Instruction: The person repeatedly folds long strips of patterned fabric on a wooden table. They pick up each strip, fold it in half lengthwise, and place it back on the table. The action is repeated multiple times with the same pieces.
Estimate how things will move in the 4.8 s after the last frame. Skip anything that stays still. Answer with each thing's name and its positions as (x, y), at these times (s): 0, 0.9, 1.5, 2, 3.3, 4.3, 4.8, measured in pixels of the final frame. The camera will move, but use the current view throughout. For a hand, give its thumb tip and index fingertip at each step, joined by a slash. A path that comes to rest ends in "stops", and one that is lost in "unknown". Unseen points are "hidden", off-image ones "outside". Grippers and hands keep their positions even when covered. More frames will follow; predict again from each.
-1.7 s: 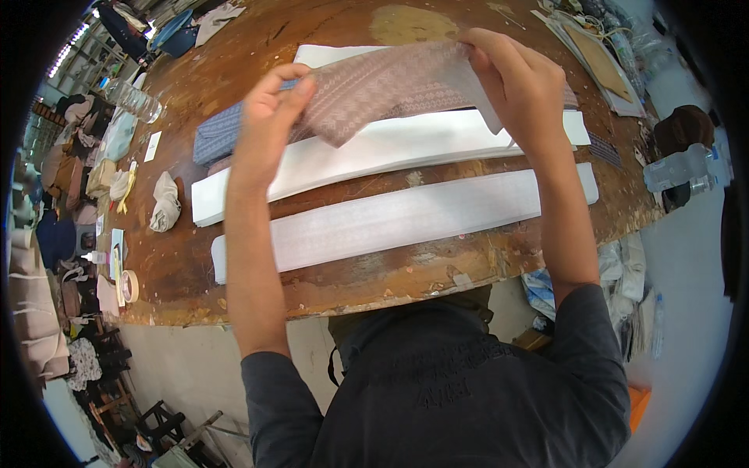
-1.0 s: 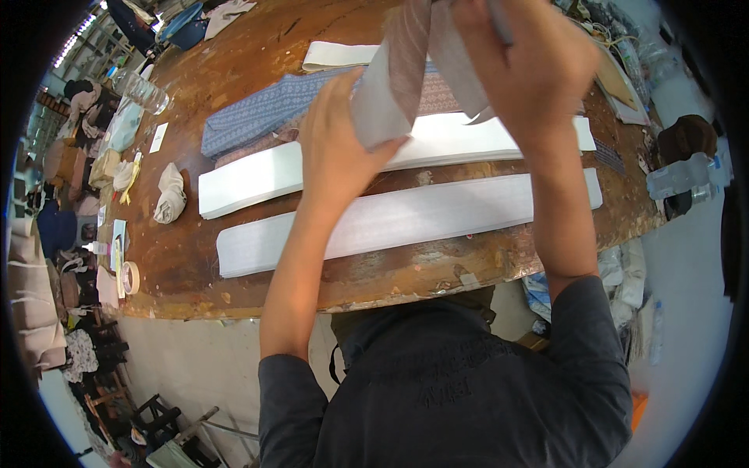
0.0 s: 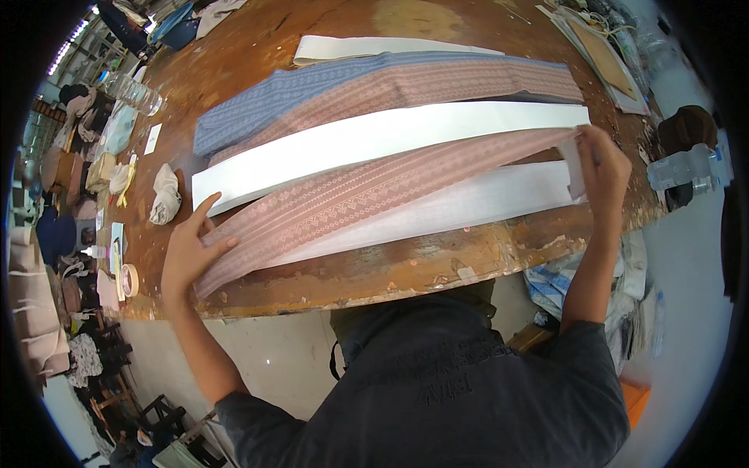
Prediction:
pink patterned fabric strip: (369, 193) (380, 250) (405, 263) (419, 223) (408, 210) stops
left hand: (242, 245)/(222, 192) (208, 257)/(204, 222) (149, 293)/(153, 283) (162, 259)/(168, 253) (197, 230)/(201, 237) (212, 238)/(210, 245) (205, 238)/(203, 240)
right hand: (580, 134)/(580, 125) (546, 223)/(546, 205) (602, 223)/(602, 205) (625, 194)/(620, 188) (598, 174)/(601, 179) (600, 175)/(602, 179) (605, 174)/(609, 173)

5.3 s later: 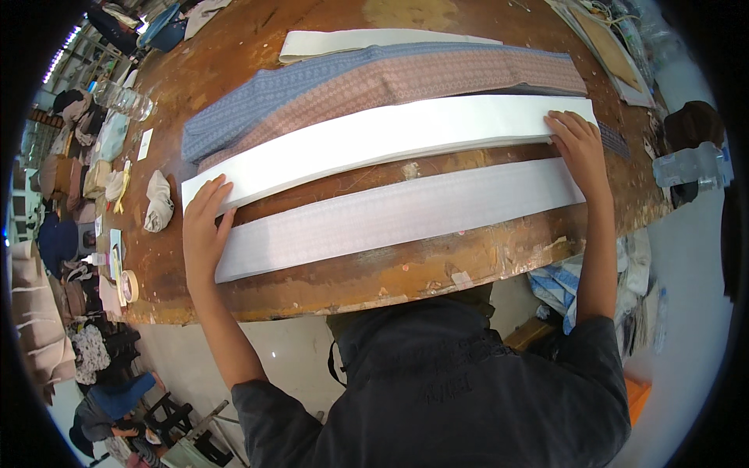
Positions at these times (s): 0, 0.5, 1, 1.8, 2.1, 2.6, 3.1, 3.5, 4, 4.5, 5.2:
white interfacing strip: (389, 128) (389, 131) (396, 208) (405, 211) (407, 210) (409, 209) (405, 210) stops
left hand: (229, 210)/(226, 187) (217, 210)/(216, 204) (156, 251)/(140, 240) (218, 244)/(208, 226) (217, 245)/(204, 227) (213, 244)/(202, 227) (208, 251)/(196, 232) (210, 251)/(198, 234) (208, 250)/(197, 236) (219, 199)/(210, 186) (238, 213)/(231, 198)
right hand: (557, 136)/(550, 117) (568, 140)/(567, 131) (625, 170)/(626, 159) (601, 167)/(602, 157) (602, 171)/(606, 161) (602, 165)/(607, 158) (602, 166)/(606, 158) (604, 164)/(606, 158) (606, 165)/(608, 159) (546, 95)/(540, 77) (539, 81)/(535, 72)

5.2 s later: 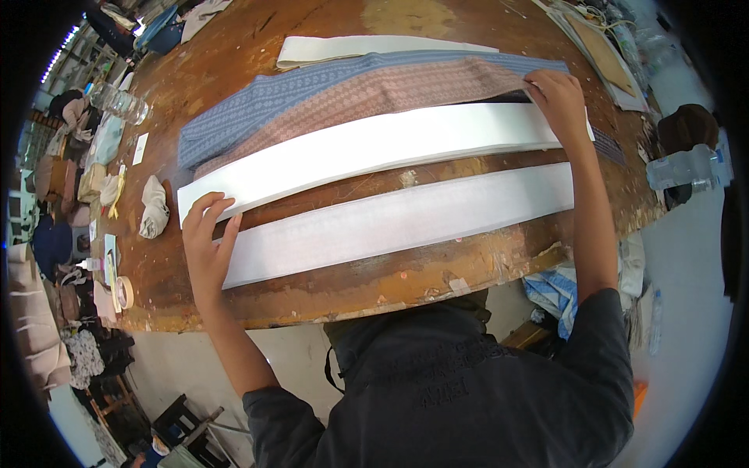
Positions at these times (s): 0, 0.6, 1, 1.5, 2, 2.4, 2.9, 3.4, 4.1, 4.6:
pink patterned fabric strip: (380, 90) (376, 89) (326, 121) (353, 159) (350, 81) (337, 64) (368, 160) (380, 219) (382, 225) (375, 292)
left hand: (236, 220)/(228, 205) (371, 188)/(346, 142) (285, 147)/(277, 127) (297, 154)/(276, 117) (298, 135)/(296, 119) (153, 127)/(160, 122) (196, 272)/(174, 186) (377, 261)/(353, 192) (226, 268)/(212, 235) (160, 323)/(155, 314)
right hand: (535, 89)/(532, 80) (428, 131)/(416, 110) (412, 139)/(398, 122) (436, 90)/(433, 76) (534, 51)/(530, 25) (535, 52)/(530, 34) (628, 99)/(633, 86) (502, 188)/(497, 169) (566, 196)/(573, 179) (565, 234)/(565, 220)

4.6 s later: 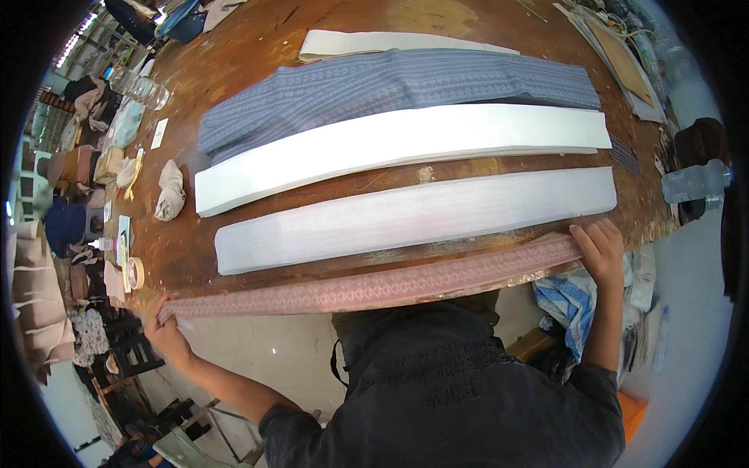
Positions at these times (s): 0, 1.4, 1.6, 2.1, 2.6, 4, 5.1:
pink patterned fabric strip: (386, 287) (420, 213) (420, 213) (422, 213) (422, 213) (412, 216) hidden
white interfacing strip: (403, 132) (403, 132) (403, 132) (403, 132) (403, 132) (403, 132) (415, 211)
left hand: (169, 304)/(164, 295) (204, 237)/(201, 242) (210, 236)/(206, 241) (217, 237)/(210, 242) (217, 237)/(213, 242) (224, 216)/(220, 195) (203, 238)/(189, 218)
right hand: (578, 240)/(578, 225) (610, 174)/(615, 186) (609, 174)/(614, 183) (610, 180)/(611, 186) (611, 181)/(612, 191) (588, 151)/(587, 131) (622, 177)/(625, 163)

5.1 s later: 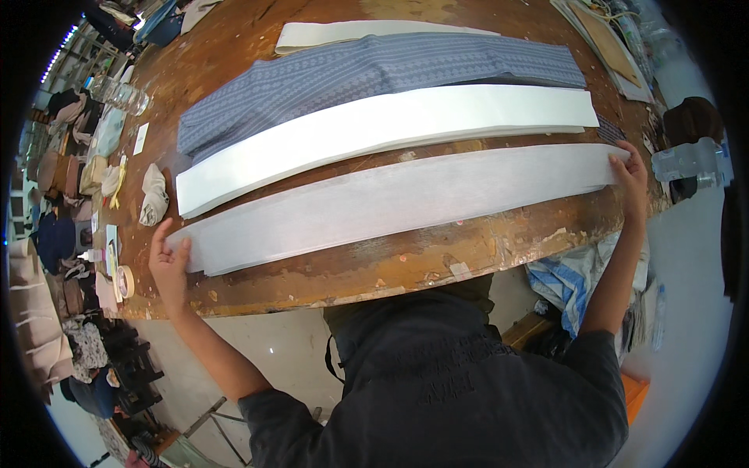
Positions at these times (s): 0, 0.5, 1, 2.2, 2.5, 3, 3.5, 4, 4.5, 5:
blue patterned fabric strip: (377, 66) (377, 66) (377, 66) (377, 66) (377, 66) (377, 66) (374, 68) (360, 76) (323, 122) (370, 190)
left hand: (188, 241)/(173, 221) (213, 240)/(197, 221) (212, 239)/(198, 222) (205, 250)/(192, 236) (193, 228)/(183, 216) (215, 188)/(209, 172) (257, 173)/(246, 147) (349, 97)/(346, 63) (157, 159)/(150, 131) (130, 248)/(127, 241)
right hand: (611, 156)/(614, 142) (592, 159)/(597, 144) (600, 165)/(604, 155) (602, 164)/(606, 159) (600, 139)/(605, 128) (520, 82)/(512, 60) (503, 54)/(495, 40) (411, 88)/(406, 68) (505, 129)/(505, 111) (609, 164)/(606, 144)

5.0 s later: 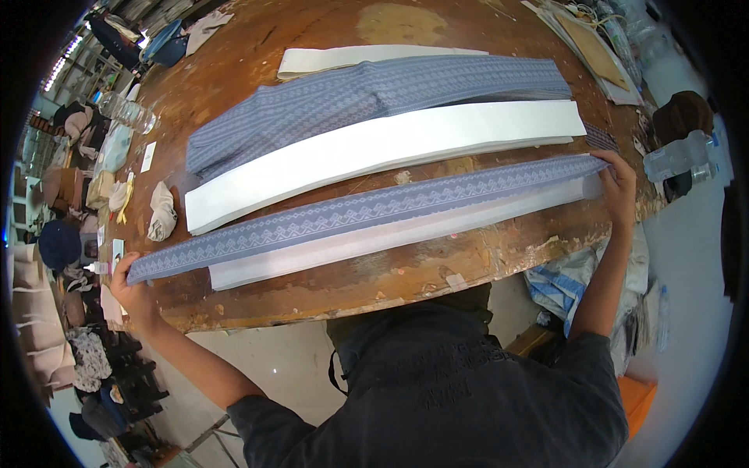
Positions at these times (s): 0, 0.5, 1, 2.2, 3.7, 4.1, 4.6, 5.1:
blue patterned fabric strip: (369, 208) (399, 219) (398, 216) (404, 217) (396, 220) stops
white interfacing strip: (384, 140) (384, 140) (384, 140) (384, 140) (384, 140) (384, 140) (374, 145) (384, 214)
left hand: (139, 260)/(136, 254) (169, 256)/(178, 256) (190, 252)/(195, 255) (209, 253)/(206, 259) (211, 264)/(203, 257) (216, 225)/(213, 204) (213, 223)/(214, 212) (178, 258)/(166, 245)
right hand: (598, 170)/(593, 151) (612, 169)/(607, 171) (597, 157)/(596, 161) (596, 176)/(597, 165) (598, 172)/(600, 165) (558, 141)/(553, 120) (558, 139)/(553, 129) (604, 165)/(606, 151)

